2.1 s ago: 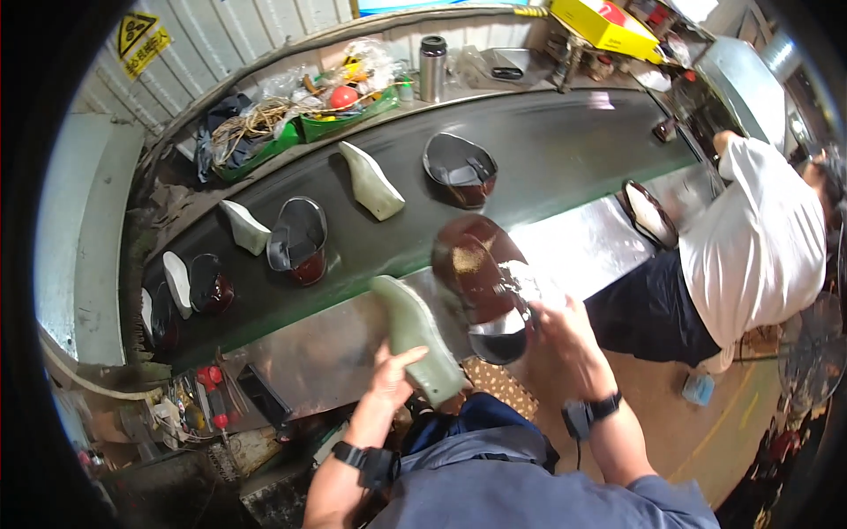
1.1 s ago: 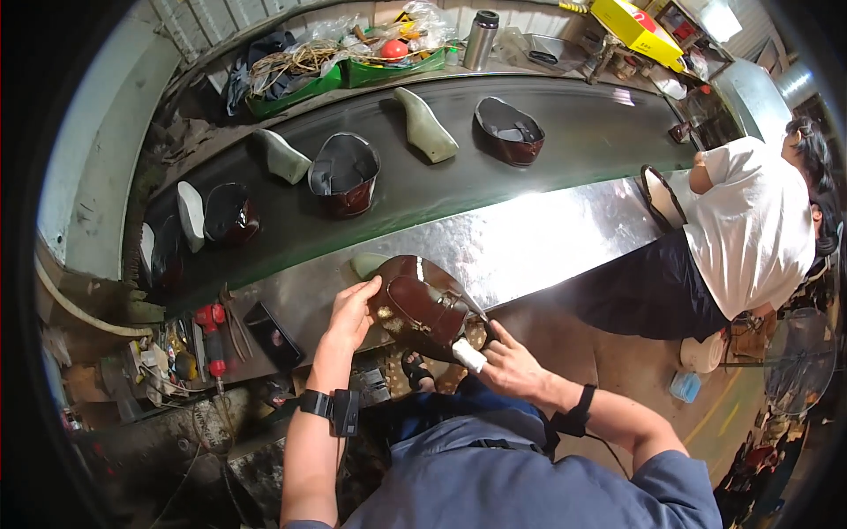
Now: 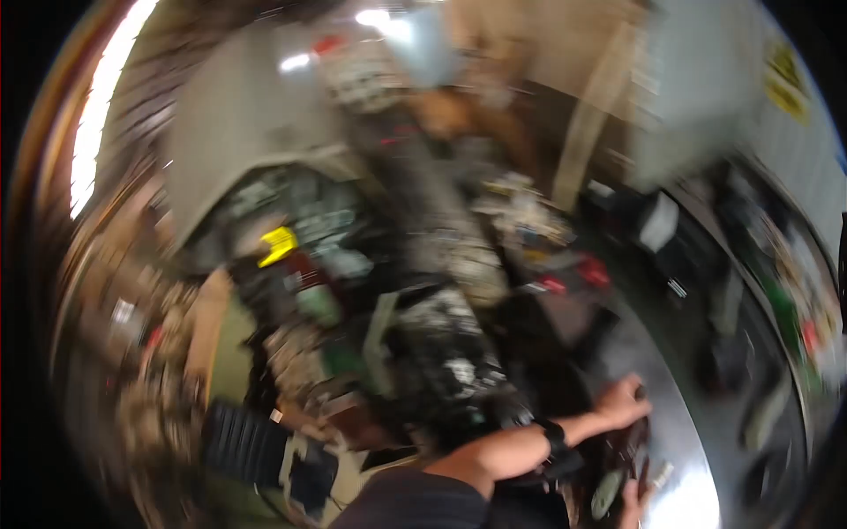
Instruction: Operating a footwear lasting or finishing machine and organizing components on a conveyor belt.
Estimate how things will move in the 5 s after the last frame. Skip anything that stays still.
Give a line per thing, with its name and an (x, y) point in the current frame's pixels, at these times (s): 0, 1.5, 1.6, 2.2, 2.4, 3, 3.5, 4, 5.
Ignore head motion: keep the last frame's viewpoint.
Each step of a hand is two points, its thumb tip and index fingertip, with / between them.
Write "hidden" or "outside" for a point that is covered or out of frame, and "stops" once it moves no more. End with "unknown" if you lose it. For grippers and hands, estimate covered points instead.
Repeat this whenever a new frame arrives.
burgundy leather loafer upper: (627, 447) (315, 332) (313, 329) (308, 301) (307, 298) (311, 299) stops
pale green shoe last: (606, 492) (348, 378) (345, 374) (322, 341) (321, 339) (324, 343) (327, 347) (320, 346) (329, 350)
left hand: (648, 402)/(639, 389) (310, 356)/(314, 339) (297, 348)/(312, 339) (305, 319)/(316, 316) (304, 319)/(316, 314) (309, 320)/(324, 317) (317, 323)/(329, 325) (311, 320)/(325, 321) (314, 328)/(329, 323)
right hand: (629, 482)/(643, 464) (347, 326)/(355, 323) (342, 324)/(350, 321) (340, 304)/(339, 304) (339, 303)/(337, 302) (344, 307)/(345, 304) (345, 304)/(347, 301) (338, 302)/(340, 302) (345, 309)/(349, 305)

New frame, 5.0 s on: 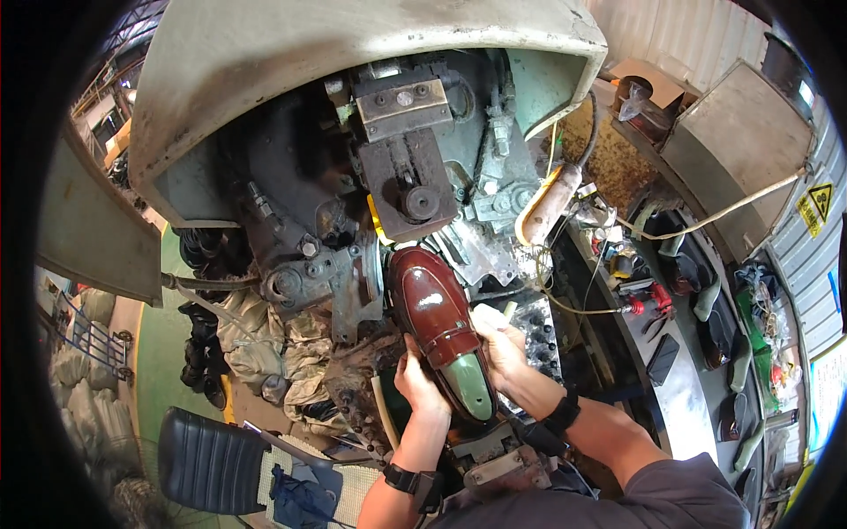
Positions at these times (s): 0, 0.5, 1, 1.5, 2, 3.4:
pale green shoe last: (467, 381) (454, 371) (455, 373) (454, 370) (480, 356) (462, 370)
left hand: (402, 338)/(421, 329) (400, 328)/(419, 323) (400, 332)/(417, 333) (396, 332)/(420, 323) (433, 344)/(439, 339) (324, 480)/(345, 474)
right hand: (472, 316)/(472, 310) (469, 308)/(466, 307) (465, 311)/(463, 305) (474, 314)/(453, 320) (488, 320)/(459, 331) (475, 484)/(448, 448)

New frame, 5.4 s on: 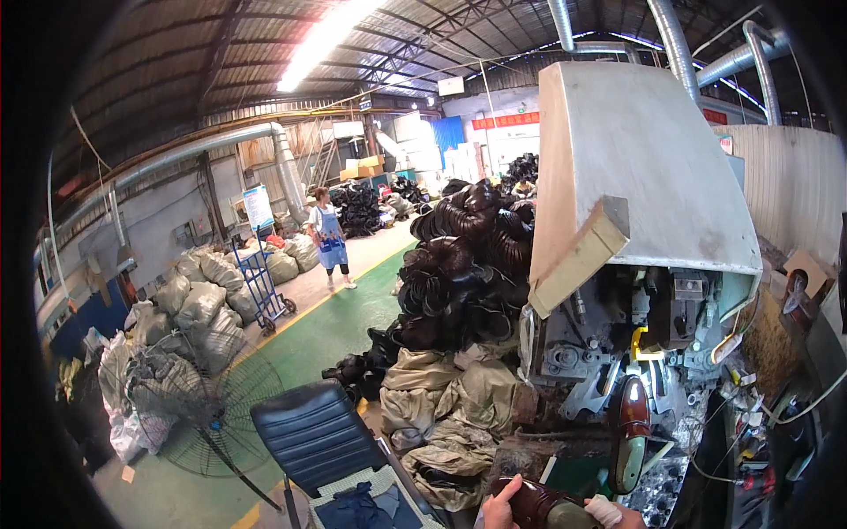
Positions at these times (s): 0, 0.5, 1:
burgundy loafer on green last: (547, 509) (564, 504) (553, 513)
left hand: (517, 477)/(524, 485) (534, 474)/(538, 477) (526, 481)/(531, 484)
right hand: outside/(588, 510) (621, 493)/(609, 487) outside/(593, 505)

